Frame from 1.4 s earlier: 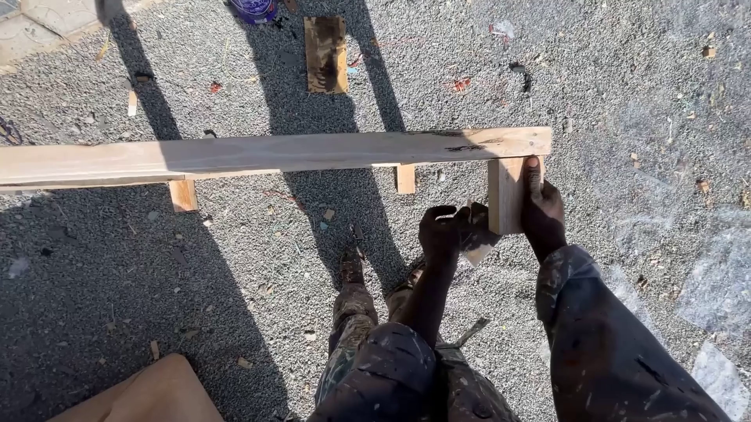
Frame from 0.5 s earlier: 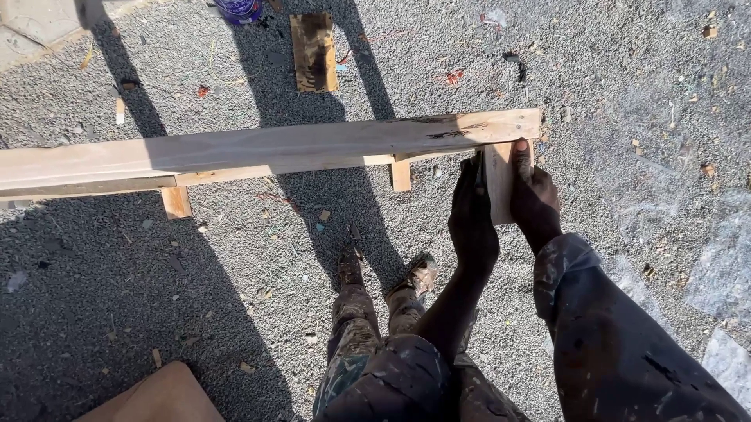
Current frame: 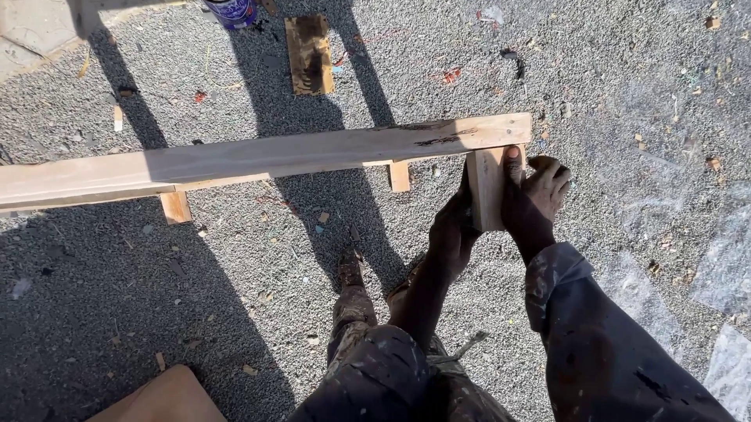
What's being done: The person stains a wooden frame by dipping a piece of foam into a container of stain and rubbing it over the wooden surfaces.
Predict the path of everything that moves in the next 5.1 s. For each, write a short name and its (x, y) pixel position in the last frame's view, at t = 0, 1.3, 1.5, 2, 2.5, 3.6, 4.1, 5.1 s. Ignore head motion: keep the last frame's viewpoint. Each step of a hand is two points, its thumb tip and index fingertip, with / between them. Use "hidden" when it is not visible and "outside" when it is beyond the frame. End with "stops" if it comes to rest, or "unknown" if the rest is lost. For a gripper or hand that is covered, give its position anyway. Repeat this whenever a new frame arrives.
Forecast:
dark flat metal scraper: hidden (465, 258) (395, 258) (275, 121) (109, 136) outside outside outside
left hand: (467, 190)/(475, 182) (468, 264)/(470, 269) (389, 258)/(392, 270) (258, 131)/(259, 125) (84, 136)/(74, 136) outside outside outside
right hand: (510, 147)/(534, 168) (513, 166)/(499, 199) (503, 178)/(539, 183) (306, 166)/(317, 125) (110, 184)/(125, 165) outside outside outside

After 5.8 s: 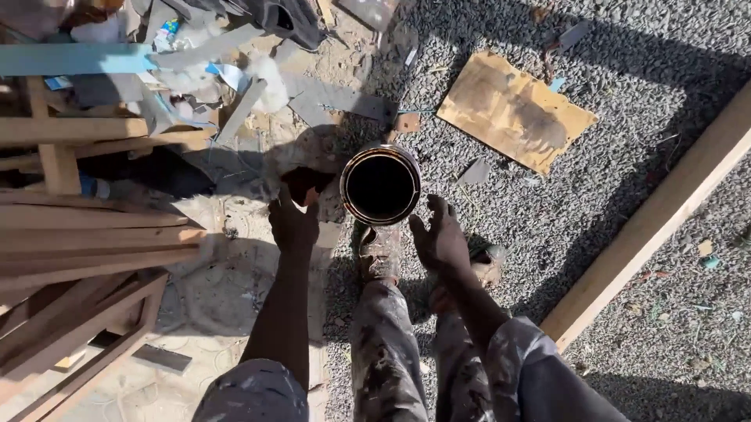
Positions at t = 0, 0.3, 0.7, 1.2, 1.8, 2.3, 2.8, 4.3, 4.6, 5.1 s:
brown stain-soaked foam piece: (305, 185) (297, 184) hidden hidden hidden hidden hidden (458, 211) (469, 213) (451, 212)
purple can of stain: (380, 184) (380, 184) (372, 185) (369, 189) (371, 183) (367, 184) (361, 192) (464, 217) (485, 216) (484, 216)
left hand: (315, 201)/(284, 187) (294, 193)/(280, 184) (371, 192)/(371, 184) (358, 204)/(356, 203) (370, 215)/(364, 209) (365, 212)/(359, 213) (357, 213)/(350, 210) (468, 224)/(457, 214) (486, 210)/(459, 203) (474, 227)/(451, 209)
right hand: (410, 219)/(428, 197) (401, 216)/(420, 201) (401, 202)/(413, 187) (400, 210)/(411, 193) (402, 206)/(412, 186) (404, 205)/(410, 189) (408, 203)/(405, 203) (486, 257)/(490, 243) (497, 253)/(511, 233) (512, 258)/(523, 232)

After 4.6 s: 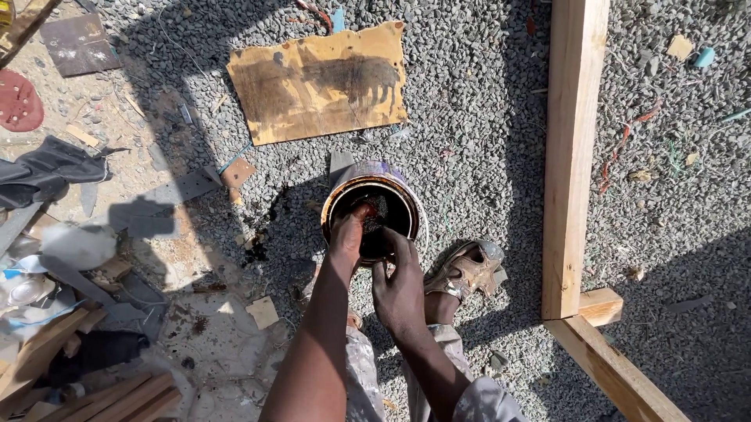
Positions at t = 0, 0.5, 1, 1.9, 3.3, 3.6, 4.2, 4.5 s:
brown stain-soaked foam piece: (370, 212) (368, 213) (365, 203) (173, 362) hidden hidden hidden hidden
left hand: (377, 203)/(360, 206) (397, 215)/(372, 207) (372, 198)/(374, 202) (36, 360)/(161, 356) unknown
right hand: (383, 261)/(386, 229) (399, 258)/(403, 217) (393, 252)/(391, 224) unknown

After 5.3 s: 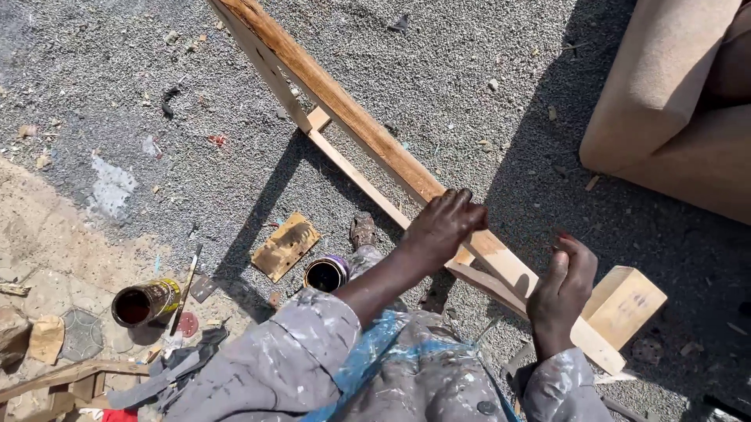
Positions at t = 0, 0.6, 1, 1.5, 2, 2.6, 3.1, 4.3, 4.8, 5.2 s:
brown stain-soaked foam piece: (479, 218) (564, 295) (527, 272) (634, 385) (584, 308) (310, 62) outside (316, 67) outside (479, 217)
left hand: (455, 222)/(480, 206) (546, 302)/(561, 290) (521, 283)/(523, 285) (617, 395)/(628, 382) (559, 310)/(564, 300) (303, 69)/(305, 49) outside (311, 68)/(307, 60) outside (470, 233)/(481, 222)
right hand: (569, 258)/(559, 248) (695, 367)/(690, 340) (718, 390)/(690, 346) (706, 397)/(667, 340) (695, 369)/(656, 328) (501, 205)/(494, 199) (326, 56)/(332, 87) (371, 24)/(338, 77) (413, 79)/(382, 121) (587, 224)/(526, 225)

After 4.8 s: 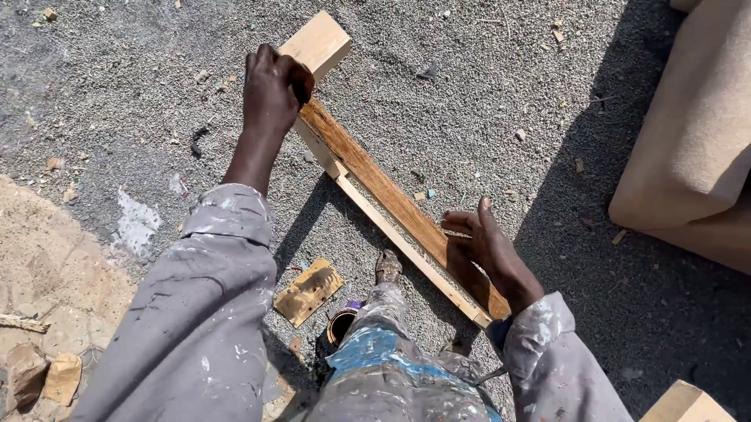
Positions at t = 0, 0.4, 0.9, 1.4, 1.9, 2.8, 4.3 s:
brown stain-soaked foam piece: (300, 82) (544, 330) outside outside (637, 388) outside (721, 409)
left hand: (290, 88)/(294, 67) (533, 344)/(545, 335) outside outside (626, 387)/(646, 375) outside (699, 400)/(717, 407)
right hand: (488, 201)/(442, 220) (671, 368)/(590, 337) outside/(675, 413) outside/(650, 408) outside/(659, 409) outside outside

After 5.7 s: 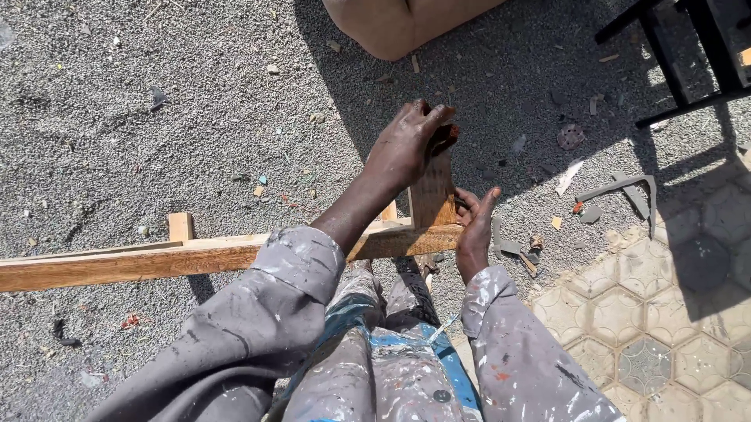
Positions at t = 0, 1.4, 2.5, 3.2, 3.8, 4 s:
brown stain-soaked foam piece: (442, 137) (416, 208) (416, 184) (409, 179) (412, 195) (432, 215)
left hand: (447, 147)/(449, 131) (411, 222)/(410, 210) (402, 184)/(406, 178) (413, 182)/(411, 178) (403, 199)/(409, 188) (417, 204)/(423, 188)
right hand: (505, 197)/(455, 192) (462, 181)/(450, 188) (464, 187)/(445, 192) (465, 191)/(449, 196) (466, 186)/(444, 188) (468, 184)/(444, 189)

